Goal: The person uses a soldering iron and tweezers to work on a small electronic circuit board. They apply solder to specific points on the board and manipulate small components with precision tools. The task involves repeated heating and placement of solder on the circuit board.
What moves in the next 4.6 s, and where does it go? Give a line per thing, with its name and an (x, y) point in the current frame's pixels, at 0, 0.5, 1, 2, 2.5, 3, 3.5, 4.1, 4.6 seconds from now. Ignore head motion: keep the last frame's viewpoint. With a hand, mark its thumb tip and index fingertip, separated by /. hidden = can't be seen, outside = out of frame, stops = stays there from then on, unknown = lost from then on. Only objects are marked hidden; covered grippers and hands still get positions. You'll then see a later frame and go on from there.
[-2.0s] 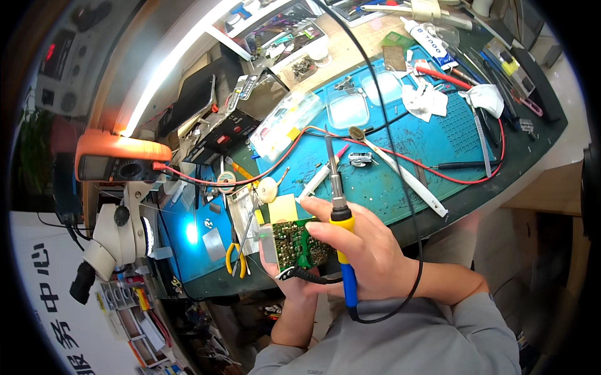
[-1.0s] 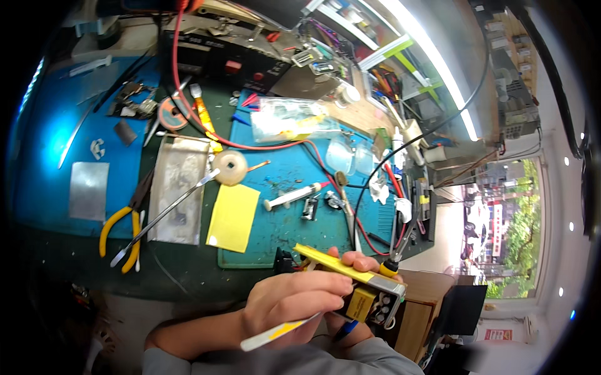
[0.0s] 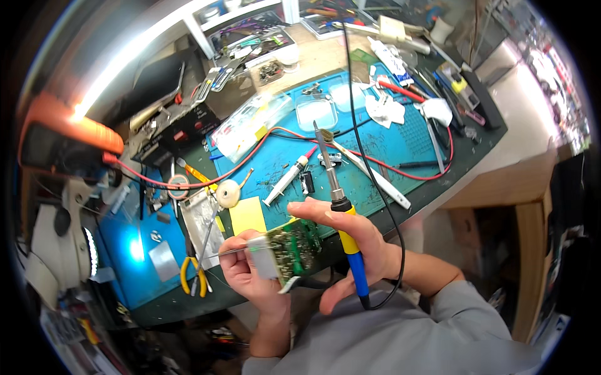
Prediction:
green and yellow circuit board: (286, 253) (248, 260) (245, 265) (249, 263) (248, 264) (248, 263) (280, 254) (363, 233) (320, 236)
blue and yellow soldering iron: (345, 220) (370, 264) (366, 268) (363, 271) (362, 271) (362, 269) (313, 218) (425, 201) (363, 206)
metal tweezers: (233, 250) hidden hidden hidden hidden hidden (224, 251) (264, 237) (246, 245)
left hand: (255, 244)/(241, 239) (220, 263)/(213, 241) (218, 262)/(209, 250) (223, 263)/(211, 245) (224, 260)/(213, 242) (228, 261)/(212, 242) (244, 247)/(233, 240) (272, 237)/(263, 231) (258, 248)/(254, 238)
right hand: (328, 311)/(325, 208) (359, 285)/(357, 242) (360, 277)/(353, 250) (358, 277)/(350, 254) (357, 277)/(349, 254) (356, 279)/(351, 252) (298, 282)/(289, 227) (383, 248)/(404, 201) (349, 245)/(345, 208)

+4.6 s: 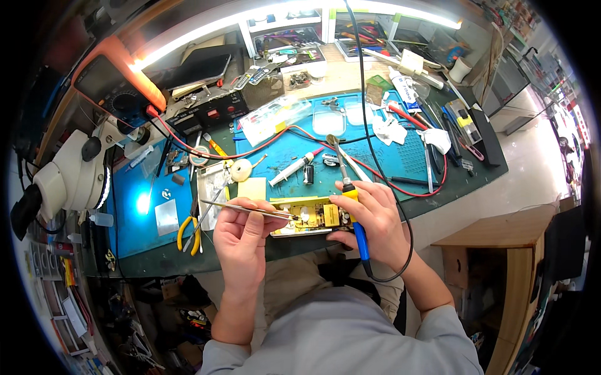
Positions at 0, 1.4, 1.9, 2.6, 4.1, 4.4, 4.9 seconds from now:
blue and yellow soldering iron: (352, 202) (395, 194) (388, 179) (392, 197) hidden hidden hidden
metal tweezers: (246, 209) (165, 230) (154, 223) stops
tiny electronic component: hidden hidden (352, 208) (348, 226) (279, 213) (290, 215) (300, 216)
left hand: (256, 213)/(254, 205) (190, 238)/(186, 223) (156, 232)/(147, 221) (345, 242)/(340, 219) (269, 213)/(279, 208) (284, 215)/(288, 205) (292, 220)/(287, 209)
right hand: (334, 235)/(336, 200) (356, 217)/(381, 182) (355, 217)/(380, 177) (351, 238)/(378, 199) outside outside (372, 98)/(357, 88)

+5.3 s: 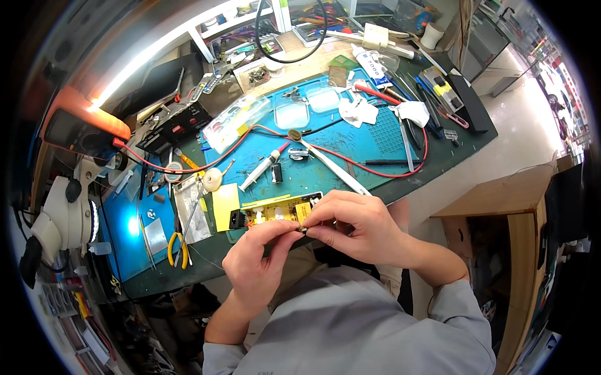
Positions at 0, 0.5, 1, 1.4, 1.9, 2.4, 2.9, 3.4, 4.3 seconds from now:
tiny electronic component: (303, 230) hidden hidden hidden hidden hidden hidden hidden (248, 179)
white toothbrush: (331, 165) (334, 157) (346, 158) (357, 142) (342, 152) (342, 152) (362, 147) (373, 130) (372, 136)
metal scalpel: (407, 145) (407, 145) (407, 145) (407, 145) (407, 145) (407, 145) (407, 145) (407, 145) (375, 177)
left hand: (297, 233)/(286, 224) (293, 183)/(294, 182) (294, 185)/(293, 179) (201, 210)/(198, 201) (175, 278)/(169, 271) (228, 275)/(227, 270) (262, 206)/(261, 195) (252, 186)/(252, 178) (240, 182)/(248, 173)
right hand: (316, 235)/(311, 224) (354, 183)/(350, 165) (368, 180)/(364, 164) (376, 163)/(376, 148) (296, 219)/(276, 206) (275, 226)/(264, 218) (383, 178)/(386, 159) (402, 154)/(408, 143) (347, 178)/(344, 155)

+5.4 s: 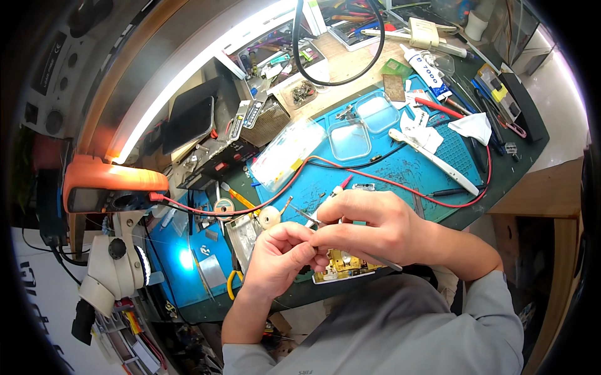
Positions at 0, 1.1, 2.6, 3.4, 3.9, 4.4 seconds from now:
tiny electronic component: (312, 243) (303, 232) stops
metal scalpel: (349, 241) (372, 247) (371, 250) stops
left hand: (305, 248)/(309, 239) (297, 239)/(296, 225) stops

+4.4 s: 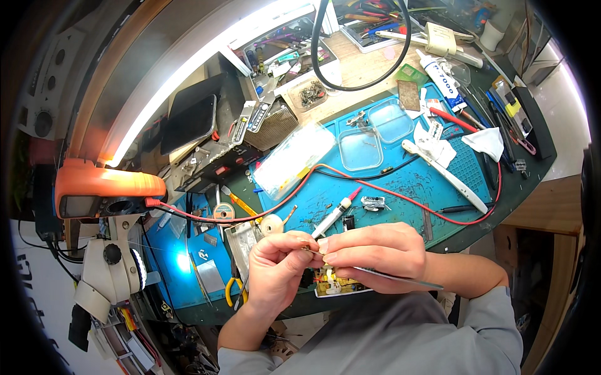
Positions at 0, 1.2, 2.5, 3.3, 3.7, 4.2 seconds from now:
tiny electronic component: (307, 247) (318, 258) (319, 267) (324, 262) (316, 242) (317, 241)
metal scalpel: (378, 273) (389, 242) (390, 245) (394, 239) (385, 276) (381, 276)
left hand: (300, 254)/(298, 242) (306, 261)/(313, 239) (304, 269)/(316, 240) (315, 265)/(312, 236) (316, 248)/(295, 234) (318, 248)/(298, 232)
right hand: (340, 269)/(334, 257) (353, 259)/(344, 248) (355, 267)/(344, 259) (356, 256)/(348, 245) (347, 263)/(340, 256) (345, 258)/(336, 249)

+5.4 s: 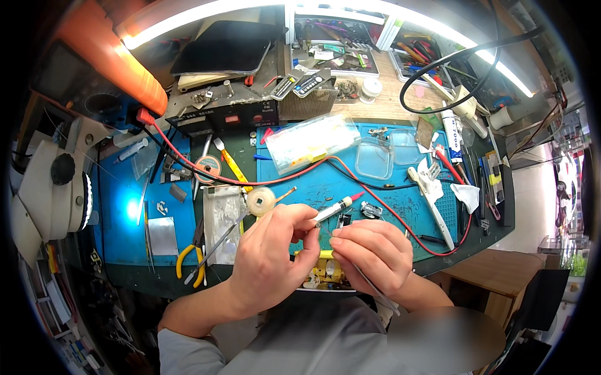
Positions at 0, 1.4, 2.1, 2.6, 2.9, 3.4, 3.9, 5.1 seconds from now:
tiny electronic component: (316, 225) (341, 236) (336, 239) (319, 222) (319, 227) stops
metal scalpel: (368, 279) (374, 257) (377, 256) (393, 264) (388, 266) (384, 266) (379, 270) hidden
left hand: (311, 232)/(309, 214) (332, 245)/(328, 226) (329, 249)/(332, 236) (305, 223)/(318, 214) (305, 225)/(320, 219) (306, 228)/(319, 222) stops
right hand: (340, 247)/(341, 237) (344, 238)/(350, 228) (341, 242)/(348, 231) (354, 256)/(354, 243) (348, 262)/(348, 245) (345, 257)/(348, 243) (342, 259)/(347, 246) (345, 256)/(349, 240)

